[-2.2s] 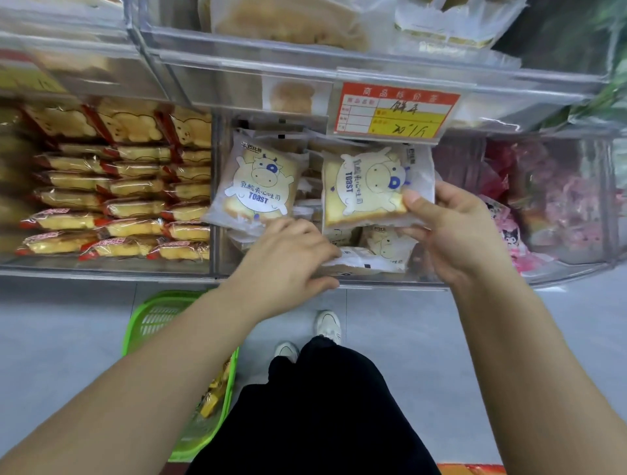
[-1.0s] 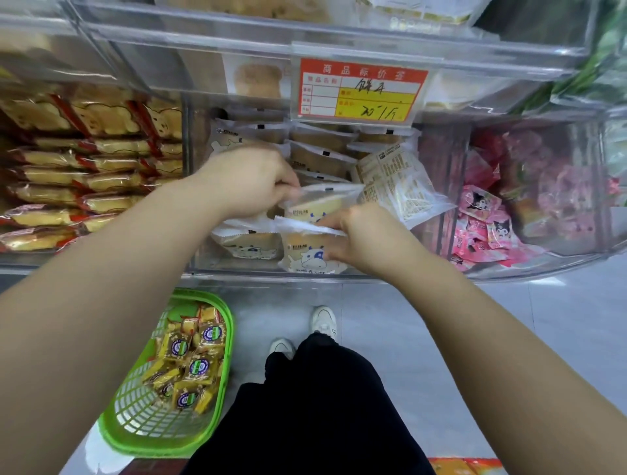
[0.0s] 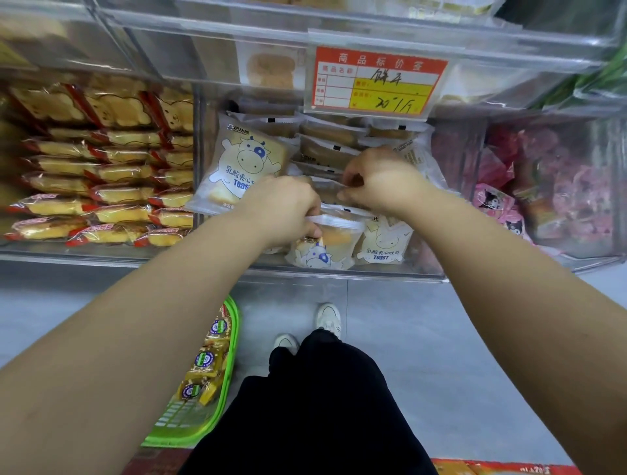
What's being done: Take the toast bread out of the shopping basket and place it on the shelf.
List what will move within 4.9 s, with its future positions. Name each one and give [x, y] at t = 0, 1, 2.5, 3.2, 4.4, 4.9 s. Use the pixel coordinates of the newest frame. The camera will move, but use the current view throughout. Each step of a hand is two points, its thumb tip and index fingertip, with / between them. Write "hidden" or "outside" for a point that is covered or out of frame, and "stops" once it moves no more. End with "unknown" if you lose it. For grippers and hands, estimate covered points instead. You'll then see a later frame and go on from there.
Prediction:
white cow-print toast packet: [240, 166] [204, 203] [239, 235] [246, 233] stops
white cow-print toast packet: [341, 212] [333, 221] stops
white cow-print toast packet: [421, 165] [421, 165] [421, 165] [394, 186] [414, 226] [450, 214]
left hand: [324, 228]/[311, 218] [201, 213]/[194, 220] [245, 247]/[252, 210] [264, 186]/[283, 182] [374, 196]/[378, 184] [427, 178]/[405, 159]
right hand: [337, 186]/[340, 179] [282, 205]/[285, 189] [293, 252]/[291, 239] [396, 202]/[396, 168] [436, 203]/[436, 205] [489, 220]/[478, 209]

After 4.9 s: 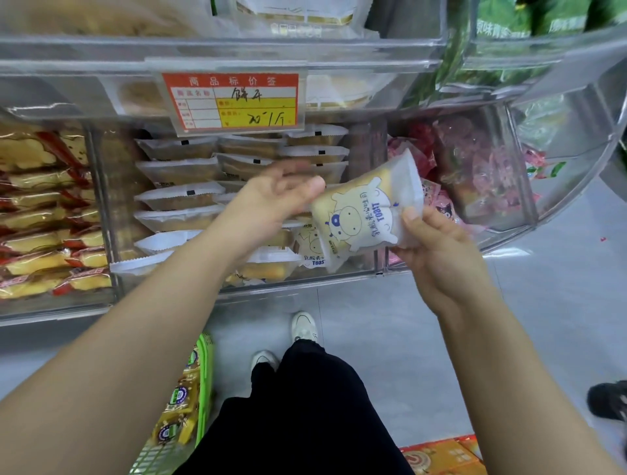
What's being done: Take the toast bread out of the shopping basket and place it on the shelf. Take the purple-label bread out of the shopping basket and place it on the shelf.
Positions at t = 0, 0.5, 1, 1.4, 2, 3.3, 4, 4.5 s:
white cow-print toast packet: [367, 211] [322, 198] [321, 215] [325, 217] [330, 211] [288, 224] hidden hidden
purple-label oat bread packet: hidden hidden hidden hidden hidden hidden [115, 462] [176, 397]
purple-label oat bread packet: hidden hidden hidden hidden hidden hidden [124, 425] [187, 362]
left hand: [328, 181]/[316, 164] [305, 174]/[300, 170] [290, 181]/[297, 176] [318, 207]/[311, 206] [320, 254]/[315, 215] [134, 233]/[149, 221] outside [168, 406]/[158, 412]
right hand: [402, 211]/[390, 202] [382, 195]/[396, 169] [337, 249]/[335, 236] [331, 242]/[335, 237] [331, 242]/[323, 196] [239, 197]/[231, 211] [149, 410]/[151, 417] [192, 366]/[172, 369]

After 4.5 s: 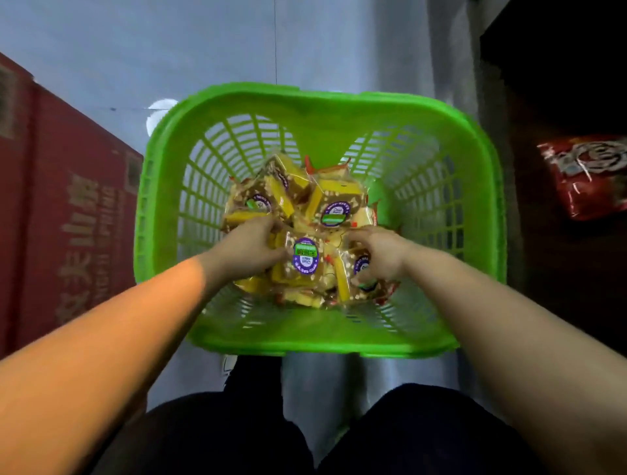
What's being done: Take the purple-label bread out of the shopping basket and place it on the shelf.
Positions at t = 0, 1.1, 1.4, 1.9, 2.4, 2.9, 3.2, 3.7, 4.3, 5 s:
purple-label oat bread packet: [302, 258] [294, 211] [298, 225] [270, 95] hidden hidden hidden hidden hidden hidden
purple-label oat bread packet: [355, 269] [343, 235] [354, 224] [507, 128] hidden hidden hidden hidden hidden hidden
left hand: [294, 250]/[281, 226] [298, 215]/[283, 187] [302, 227]/[293, 185] [275, 67]/[248, 51] unknown
right hand: [352, 283]/[343, 239] [340, 248]/[340, 209] [347, 236]/[360, 213] [525, 91]/[489, 116] unknown

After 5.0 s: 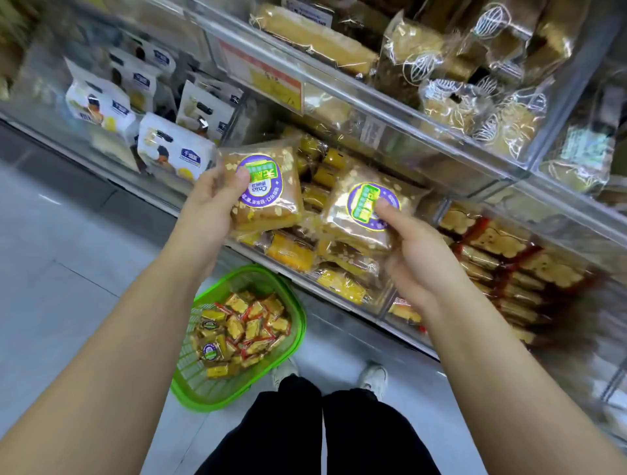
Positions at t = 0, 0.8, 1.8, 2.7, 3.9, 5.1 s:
purple-label oat bread packet: [261, 186] [269, 174] [231, 183] [219, 184] [343, 183] [330, 171]
purple-label oat bread packet: [257, 233] [269, 219] [283, 228] [283, 228] [283, 228] [302, 234]
purple-label oat bread packet: [370, 208] [342, 195] [295, 147] [285, 140] [288, 133] [288, 133]
left hand: [246, 171]/[247, 169] [263, 153]/[262, 162] [228, 176]/[225, 172] [211, 179]/[216, 174] [294, 196]/[279, 172] [314, 189]/[299, 173]
right hand: [369, 206]/[357, 210] [347, 184]/[349, 200] [308, 157]/[315, 142] [276, 147]/[312, 140] [367, 182]/[359, 191] [342, 181]/[368, 161]

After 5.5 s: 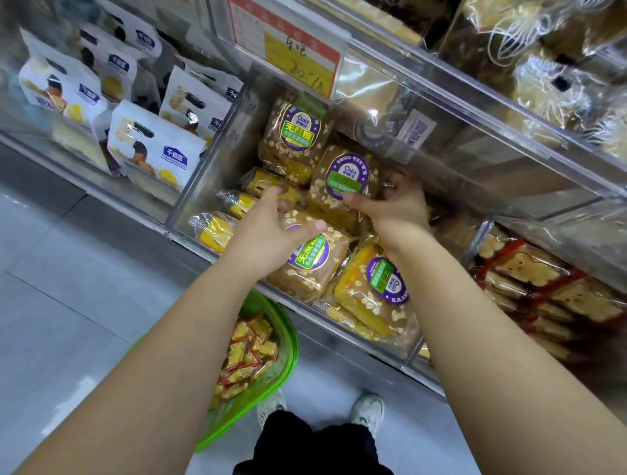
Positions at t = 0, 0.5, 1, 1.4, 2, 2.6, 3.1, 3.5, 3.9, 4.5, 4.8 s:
purple-label oat bread packet: [345, 178] [360, 170] [381, 166] [381, 166] [381, 166] [381, 166] [366, 163] [366, 169] stops
purple-label oat bread packet: [312, 255] [311, 255] [322, 204] [347, 217] [360, 207] [412, 214] [426, 208] stops
purple-label oat bread packet: [377, 289] [377, 289] [370, 281] [378, 294] [378, 294] [378, 294] [378, 294] [389, 289] [354, 253] [265, 179] [270, 160]
left hand: [324, 218]/[286, 180] [323, 218]/[285, 177] [297, 183]/[281, 161] [348, 204]/[327, 167] [358, 207]/[335, 168] [379, 237]/[381, 195] [378, 213]/[391, 167] [385, 253]/[349, 234] [321, 236]/[315, 213] [273, 217]/[237, 159] [269, 189]/[244, 146]
right hand: [339, 193]/[377, 172] [356, 174]/[373, 168] [328, 308]/[370, 230] [372, 218]/[397, 179] [372, 230]/[382, 212] [414, 219]/[446, 216] [404, 243]/[443, 196] [416, 249]/[422, 211] [389, 234]/[409, 207] [290, 170]/[331, 140] [286, 185]/[342, 135]

